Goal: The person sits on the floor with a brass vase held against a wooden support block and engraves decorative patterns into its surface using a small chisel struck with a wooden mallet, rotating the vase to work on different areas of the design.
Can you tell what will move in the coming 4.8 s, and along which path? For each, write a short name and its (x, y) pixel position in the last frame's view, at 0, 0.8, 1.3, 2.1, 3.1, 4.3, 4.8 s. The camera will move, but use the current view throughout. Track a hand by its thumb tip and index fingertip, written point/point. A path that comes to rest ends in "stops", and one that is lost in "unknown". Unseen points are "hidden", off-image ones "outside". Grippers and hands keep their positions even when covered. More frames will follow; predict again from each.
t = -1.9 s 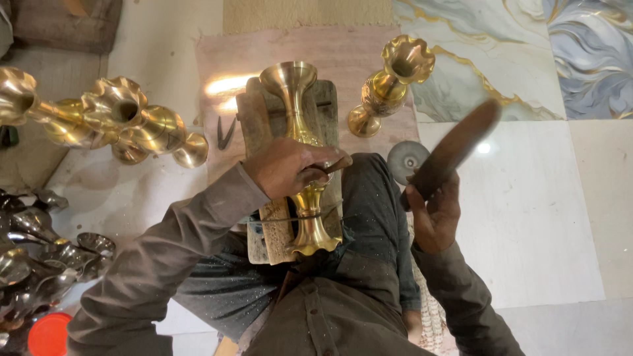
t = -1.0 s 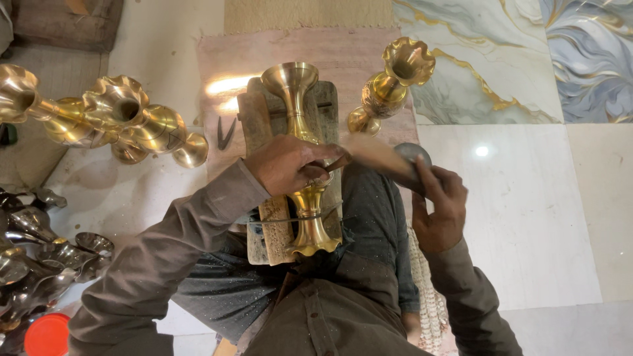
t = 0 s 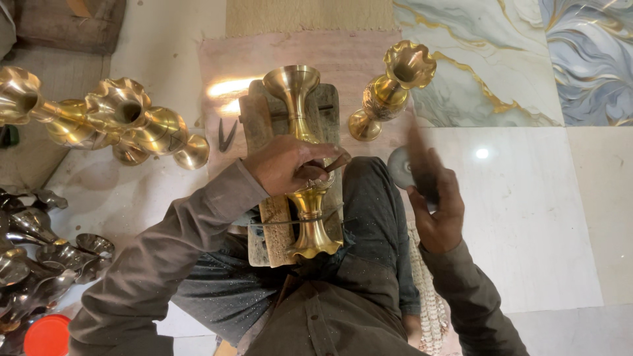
wooden mallet stick: (422, 164) (388, 164) (392, 161) (446, 145) (377, 157) (333, 83) (336, 81)
small metal chisel: (334, 164) (332, 165) (335, 162) (334, 160) (272, 148) (285, 160) (284, 159)
left hand: (322, 178)/(337, 150) (326, 177)/(340, 151) (322, 177)/(342, 150) (326, 175)/(345, 146) (291, 146)/(279, 131) (300, 167)/(270, 147) (301, 164)/(278, 148)
right hand: (414, 190)/(434, 153) (417, 193)/(408, 162) (418, 190)/(415, 158) (416, 181)/(441, 146) (400, 185)/(394, 149) (335, 87)/(293, 83) (332, 87)/(285, 81)

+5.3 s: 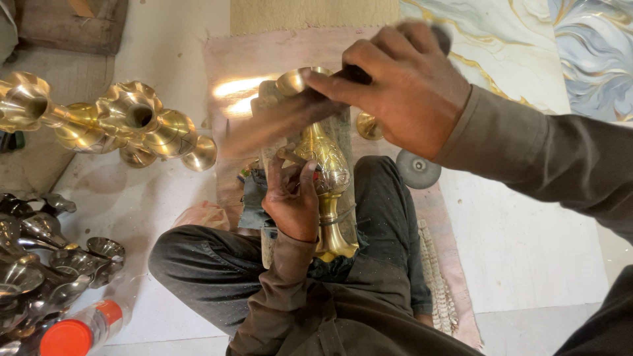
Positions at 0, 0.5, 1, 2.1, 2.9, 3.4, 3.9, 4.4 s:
wooden mallet stick: (334, 92) (335, 97) (322, 101) (336, 97) (341, 101) (359, 93) stops
right hand: (371, 88)/(311, 79) (383, 95)/(316, 81) (376, 97)/(321, 75) (378, 92)/(319, 81) (389, 95)/(328, 86) (365, 93)/(325, 87) (372, 86)/(332, 83) (371, 89)/(330, 84)

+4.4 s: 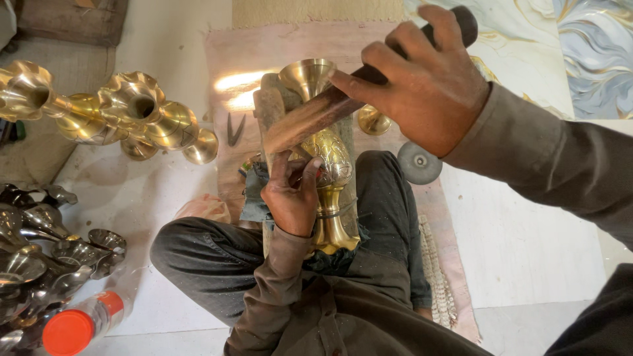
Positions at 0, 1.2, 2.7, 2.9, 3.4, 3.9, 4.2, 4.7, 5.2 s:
wooden mallet stick: (363, 83) (366, 87) (368, 99) (380, 94) (373, 83) (369, 89) (347, 96) (370, 153) (377, 146)
small metal chisel: (302, 154) (304, 155) (304, 154) (300, 153) (300, 153) (302, 155) (279, 155) (310, 145) (330, 146)
left hand: (316, 163)/(296, 143) (319, 162)/(298, 144) (317, 163)/(297, 140) (315, 160)/(295, 143) (315, 162)/(296, 144) (316, 162)/(297, 146) (296, 156)/(280, 142) (320, 161)/(310, 126) (330, 164)/(332, 133)
right hand: (374, 82)/(334, 76) (380, 85)/(344, 75) (386, 99)/(349, 86) (389, 93)/(356, 77) (388, 78)/(344, 69) (379, 88)/(341, 74) (391, 112)/(371, 77) (395, 179)/(388, 142) (405, 175)/(394, 140)

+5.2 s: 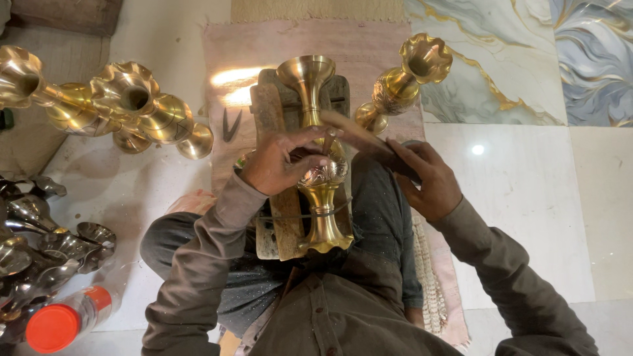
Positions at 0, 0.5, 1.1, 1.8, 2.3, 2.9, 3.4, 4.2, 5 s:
wooden mallet stick: (373, 146) (415, 125) (395, 135) (399, 136) (388, 143) (369, 174) (381, 174) (404, 153) (383, 166)
small metal chisel: (326, 144) (329, 145) (330, 146) (330, 145) (313, 141) (322, 135) (339, 147) (346, 146) (337, 142)
left hand: (325, 162)/(329, 131) (325, 161)/(336, 130) (322, 162)/(337, 127) (320, 162)/(339, 134) (313, 154)/(325, 141) (316, 155)/(323, 119) (326, 163)/(344, 143) (334, 165)/(357, 142) (328, 161)/(346, 136)
right hand: (400, 176)/(390, 140) (428, 152)/(427, 114) (427, 157)/(423, 120) (426, 157)/(422, 121) (424, 167)/(415, 136) (383, 202)/(389, 166) (395, 200)/(395, 163) (419, 181)/(426, 144) (394, 194)/(396, 156)

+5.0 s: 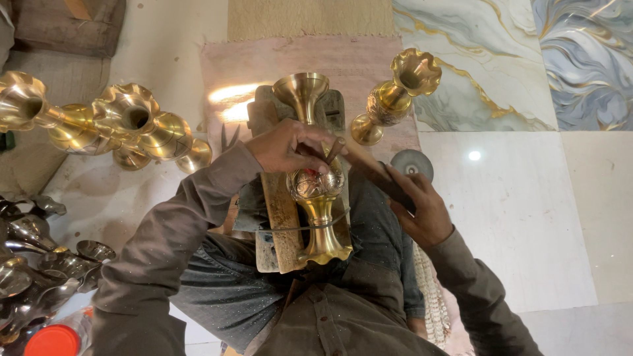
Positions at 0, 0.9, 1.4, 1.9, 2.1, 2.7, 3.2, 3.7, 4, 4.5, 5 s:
wooden mallet stick: (380, 176) (413, 146) (417, 136) (427, 137) (422, 128) (402, 148) (413, 145) (423, 143) (435, 128) (427, 140) (423, 123)
right hand: (391, 203)/(392, 166) (414, 173)/(425, 134) (412, 174)/(419, 143) (418, 171)/(428, 132) (413, 171)/(419, 135) (417, 172)/(419, 140) (416, 171)/(424, 134) (417, 172)/(428, 136) (416, 168)/(425, 135) (417, 167)/(430, 132) (411, 166)/(422, 128)

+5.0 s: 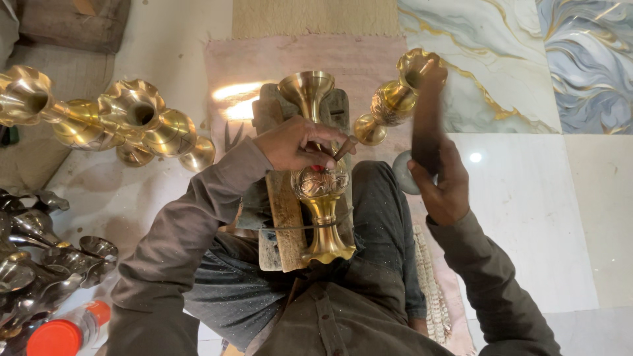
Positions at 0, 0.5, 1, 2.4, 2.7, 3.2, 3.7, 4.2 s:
wooden mallet stick: (427, 124) (423, 147) (424, 139) (424, 135) (419, 141) (422, 139) (391, 134) (389, 130)
right hand: (414, 166)/(425, 128) (414, 166)/(423, 131) (414, 165)/(427, 126) (416, 162)/(426, 127) (412, 164)/(425, 128) (413, 159)/(428, 119) (413, 158)/(419, 123) (415, 155)/(410, 119)

